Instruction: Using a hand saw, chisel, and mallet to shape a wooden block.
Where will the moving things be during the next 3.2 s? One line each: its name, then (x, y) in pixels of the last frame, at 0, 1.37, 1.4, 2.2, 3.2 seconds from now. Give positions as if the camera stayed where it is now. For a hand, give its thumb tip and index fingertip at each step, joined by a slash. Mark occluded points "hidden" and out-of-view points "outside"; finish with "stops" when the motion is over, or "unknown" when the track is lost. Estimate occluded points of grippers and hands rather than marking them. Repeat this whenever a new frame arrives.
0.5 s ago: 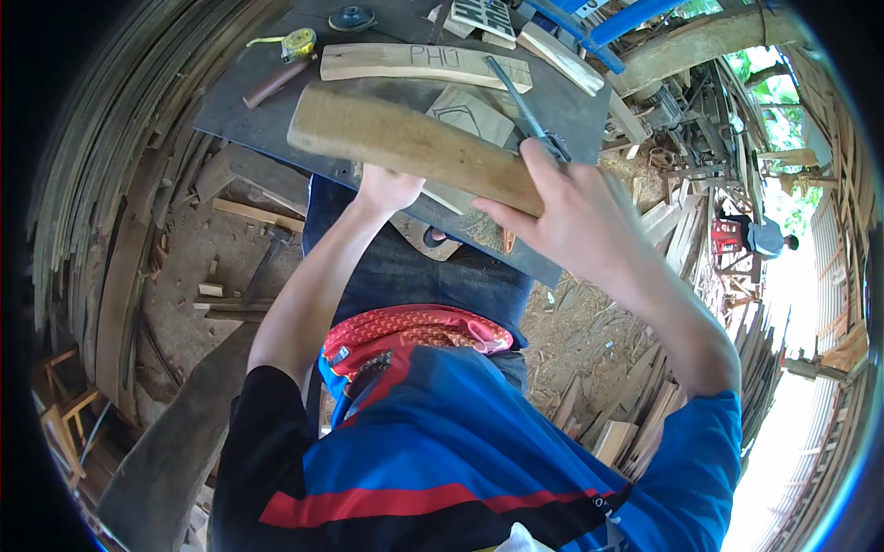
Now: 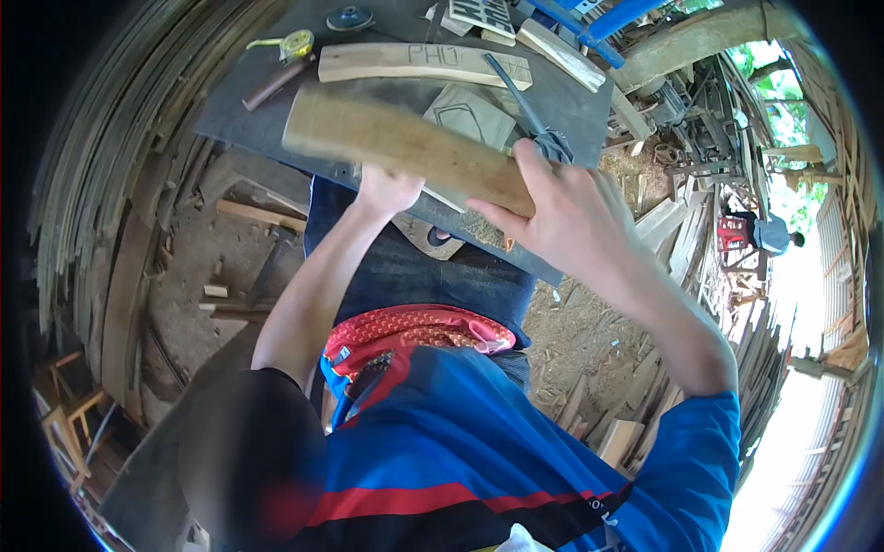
long wooden block mallet: (412, 148) (456, 150) (457, 152) (458, 152) (451, 156)
wooden-handled chisel: hidden (356, 185) (353, 187) (384, 169) (354, 188)
left hand: (436, 152)/(433, 135) (385, 208)/(363, 199) (380, 207)/(358, 199) (428, 169)/(405, 181) (384, 201)/(367, 198)
right hand: (477, 211)/(524, 163) (467, 191)/(481, 204) (467, 191)/(481, 205) (464, 192)/(482, 197) (460, 197)/(486, 207)

